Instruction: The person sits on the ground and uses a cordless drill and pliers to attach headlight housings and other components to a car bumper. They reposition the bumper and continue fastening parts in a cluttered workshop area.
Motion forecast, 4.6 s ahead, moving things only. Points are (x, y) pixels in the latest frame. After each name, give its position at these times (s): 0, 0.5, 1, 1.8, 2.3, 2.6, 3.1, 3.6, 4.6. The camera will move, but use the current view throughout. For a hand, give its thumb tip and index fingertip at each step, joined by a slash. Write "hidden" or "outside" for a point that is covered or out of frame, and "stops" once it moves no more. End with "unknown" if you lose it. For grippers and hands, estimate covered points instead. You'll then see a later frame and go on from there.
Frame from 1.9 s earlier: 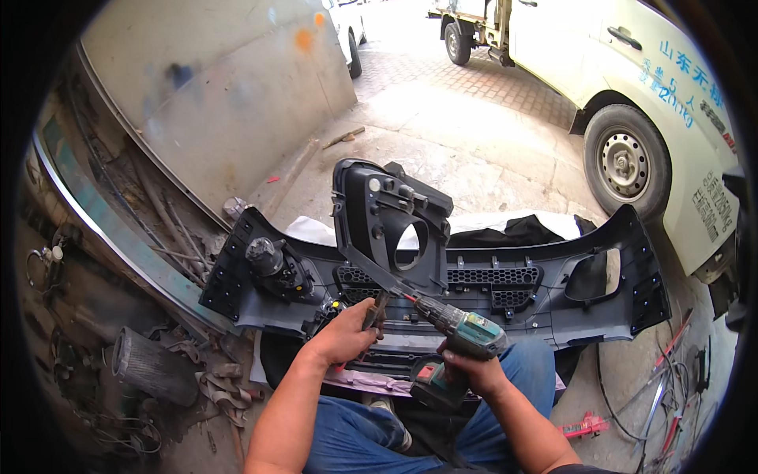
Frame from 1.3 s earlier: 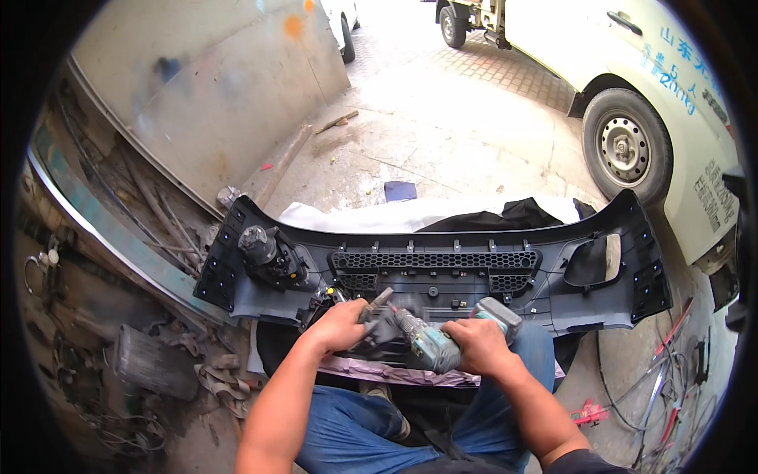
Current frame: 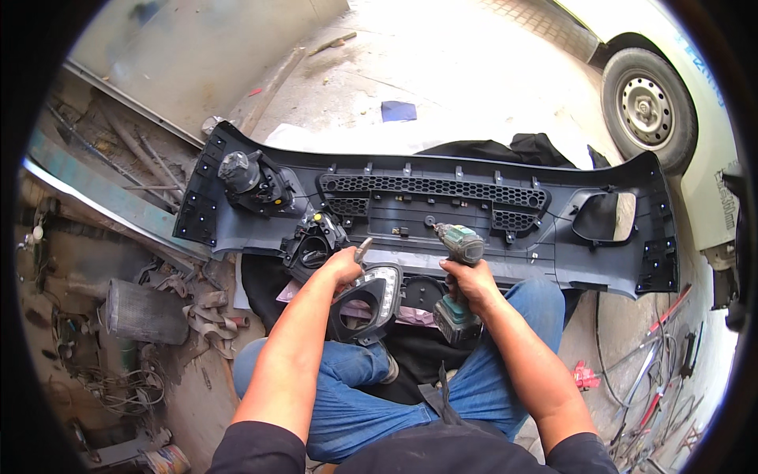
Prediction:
green cordless drill: (462, 256) (471, 253) (484, 245) (472, 244) (479, 246) (474, 247) (469, 247) (472, 251) (467, 258)
red-handled pliers: (359, 254) (377, 256) (376, 271) (375, 292) (385, 276) (395, 299) (424, 316) (426, 309) (427, 301)
gray fog light bezel with LED strip: (366, 303) (367, 302) (394, 263) (399, 256) (399, 256) (399, 256) (399, 256) (399, 256) (393, 250)
left hand: (361, 274)/(359, 264) (366, 278)/(367, 269) (400, 288)/(406, 278) (382, 301)/(376, 296) (399, 285)/(392, 285) (410, 307)/(401, 307) (435, 313)/(435, 320) (435, 302)/(432, 309) (434, 298)/(436, 299)
right hand: (441, 264)/(446, 268) (451, 257)/(456, 263) (463, 245)/(466, 250) (451, 246)/(455, 252) (458, 250)/(462, 256) (453, 250)/(458, 255) (448, 254)/(454, 261) (453, 258)/(458, 265) (447, 270)/(453, 274)

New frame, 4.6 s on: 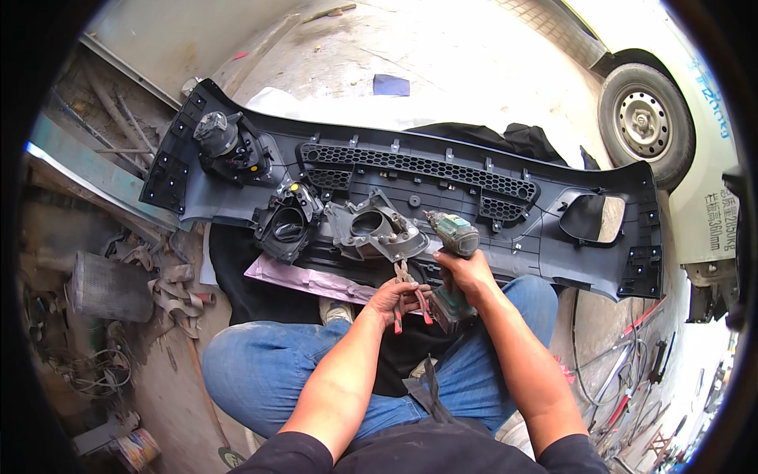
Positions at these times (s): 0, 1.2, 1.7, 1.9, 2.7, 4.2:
green cordless drill: (456, 243) (432, 233) (400, 218) (400, 221) (389, 226) (392, 234)
red-handled pliers: (407, 286) (414, 285) (417, 286) (417, 287) (419, 288) (426, 285)
gray fog light bezel with LED strip: (377, 229) (369, 228) (362, 230) stops
left hand: (415, 282)/(417, 283) (427, 284)/(427, 286) (430, 286)/(431, 290) (430, 286)/(431, 291) (432, 288)/(434, 291) (429, 278)/(436, 276)
right hand: (434, 254)/(440, 259) (439, 260)/(446, 254) (420, 234)/(426, 227) (419, 240)/(420, 220) (411, 242)/(422, 236) (412, 243)/(421, 241)

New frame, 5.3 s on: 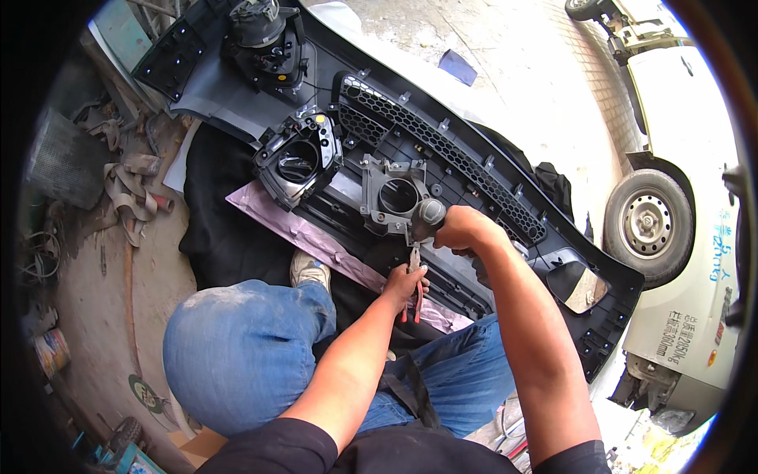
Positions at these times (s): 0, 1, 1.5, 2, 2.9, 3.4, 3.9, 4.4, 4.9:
green cordless drill: (430, 218) (466, 221) (471, 243) stops
red-handled pliers: (415, 273) (373, 181) (386, 212) (383, 236) stops
gray fog light bezel with LED strip: (396, 198) (426, 178) (436, 196) (438, 195) (439, 190) (437, 186) stops
left hand: (426, 267)/(422, 271) (386, 180)/(381, 179) (369, 228)/(378, 217) (377, 237)/(383, 238) (373, 220)/(373, 228) (384, 224)/(381, 227) (390, 217)/(389, 228) (389, 222)/(390, 234) (394, 232)/(390, 238)
right hand: (442, 245)/(452, 246) (452, 230)/(451, 243) (462, 250)/(454, 259) (462, 250)/(454, 261) (459, 250)/(453, 261) (456, 250)/(452, 260) stops

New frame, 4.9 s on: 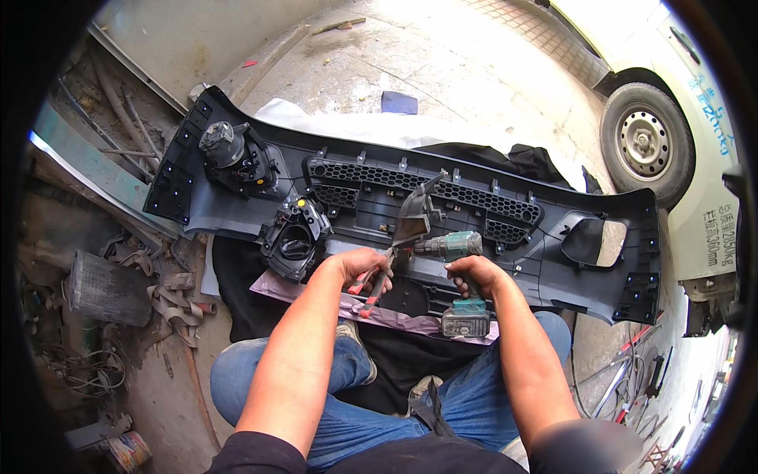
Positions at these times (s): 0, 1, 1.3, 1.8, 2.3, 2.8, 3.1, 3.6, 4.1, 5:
green cordless drill: (458, 252) (456, 249) (456, 249) (457, 250) (459, 250) (447, 261) (447, 259) (453, 255) (460, 251) (443, 279)
red-handled pliers: (379, 275) (377, 275) (377, 273) (376, 275) (374, 274) (362, 276) (356, 276) (383, 270) (399, 270) (364, 273)
gray fog light bezel with LED strip: (415, 213) (414, 213) (414, 212) (413, 213) (413, 213) (394, 208) (384, 203) stops
left hand: (389, 272)/(389, 278) (388, 270)/(390, 278) (387, 269)/(389, 277) (385, 270)/(388, 278) (384, 269)/(386, 278) (370, 271)/(370, 280) (363, 269)/(363, 275) (385, 272)/(388, 263) (404, 272)/(403, 269) (370, 272)/(368, 274)
right hand: (446, 267)/(453, 276) (447, 265)/(453, 273) (446, 265)/(453, 273) (446, 265)/(453, 273) (446, 266)/(453, 273) (437, 280)/(445, 283) (436, 277)/(441, 280) (438, 272)/(445, 276) (451, 264)/(461, 263) (394, 220)/(391, 213)

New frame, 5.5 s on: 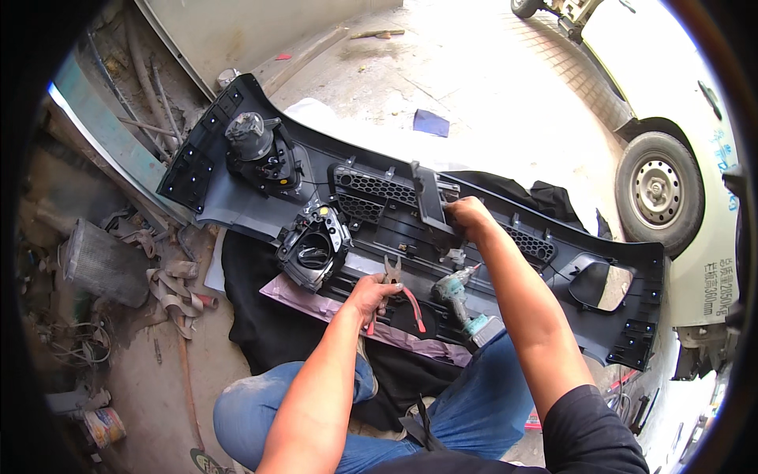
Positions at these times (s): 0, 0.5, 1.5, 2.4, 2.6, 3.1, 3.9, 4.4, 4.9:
red-handled pliers: (393, 287) (431, 309) (434, 322) (451, 326) (446, 326) (449, 335) (435, 329) (416, 330) (390, 322)
gray fog light bezel with LED strip: (435, 209) (449, 236) (434, 249) (464, 229) (460, 222) (456, 224) (453, 223) (421, 244) (396, 267)
left hand: (400, 286)/(399, 286) (438, 315)/(436, 311) (437, 325)/(446, 320) (458, 339)/(463, 304) (454, 342)/(449, 290) (458, 351)/(455, 335) (442, 329)/(436, 306) (422, 346)/(428, 332) (397, 328)/(406, 326)
right hand: (440, 207)/(443, 215) (462, 241)/(460, 243) (448, 247)/(444, 251) (481, 237)/(472, 235) (479, 234)/(471, 235) (477, 236)/(471, 236) (476, 235)/(470, 238) (429, 249)/(424, 251) (444, 303)/(458, 289)

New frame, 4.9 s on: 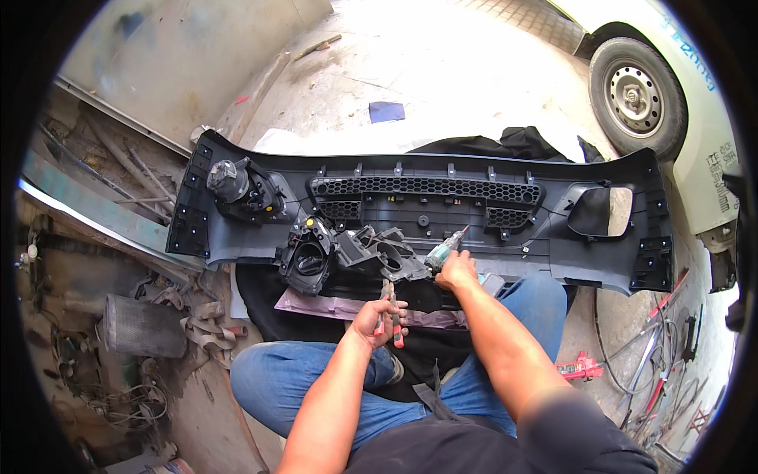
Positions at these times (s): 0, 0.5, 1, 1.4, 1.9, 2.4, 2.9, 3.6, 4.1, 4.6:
green cordless drill: (445, 254) (447, 244) (461, 254) (453, 255) (455, 254) (457, 256) (462, 255) (442, 268) stops
red-handled pliers: (388, 303) (388, 295) (370, 271) (370, 270) (373, 271) (372, 276) (371, 280) (374, 300) stops
gray fog light bezel with LED strip: (379, 252) (372, 238) (343, 201) (344, 195) (351, 191) (354, 193) (356, 194) (362, 243) stops
left hand: (395, 308)/(407, 304) (400, 303)/(402, 293) (380, 289)/(387, 265) stops
right hand: (444, 274)/(455, 256) (454, 261)/(463, 251) (447, 272)/(440, 253) (441, 277)/(435, 257) (443, 276)/(437, 259) (444, 277)/(440, 261) (453, 273)/(447, 267) (433, 286)/(435, 287) stops

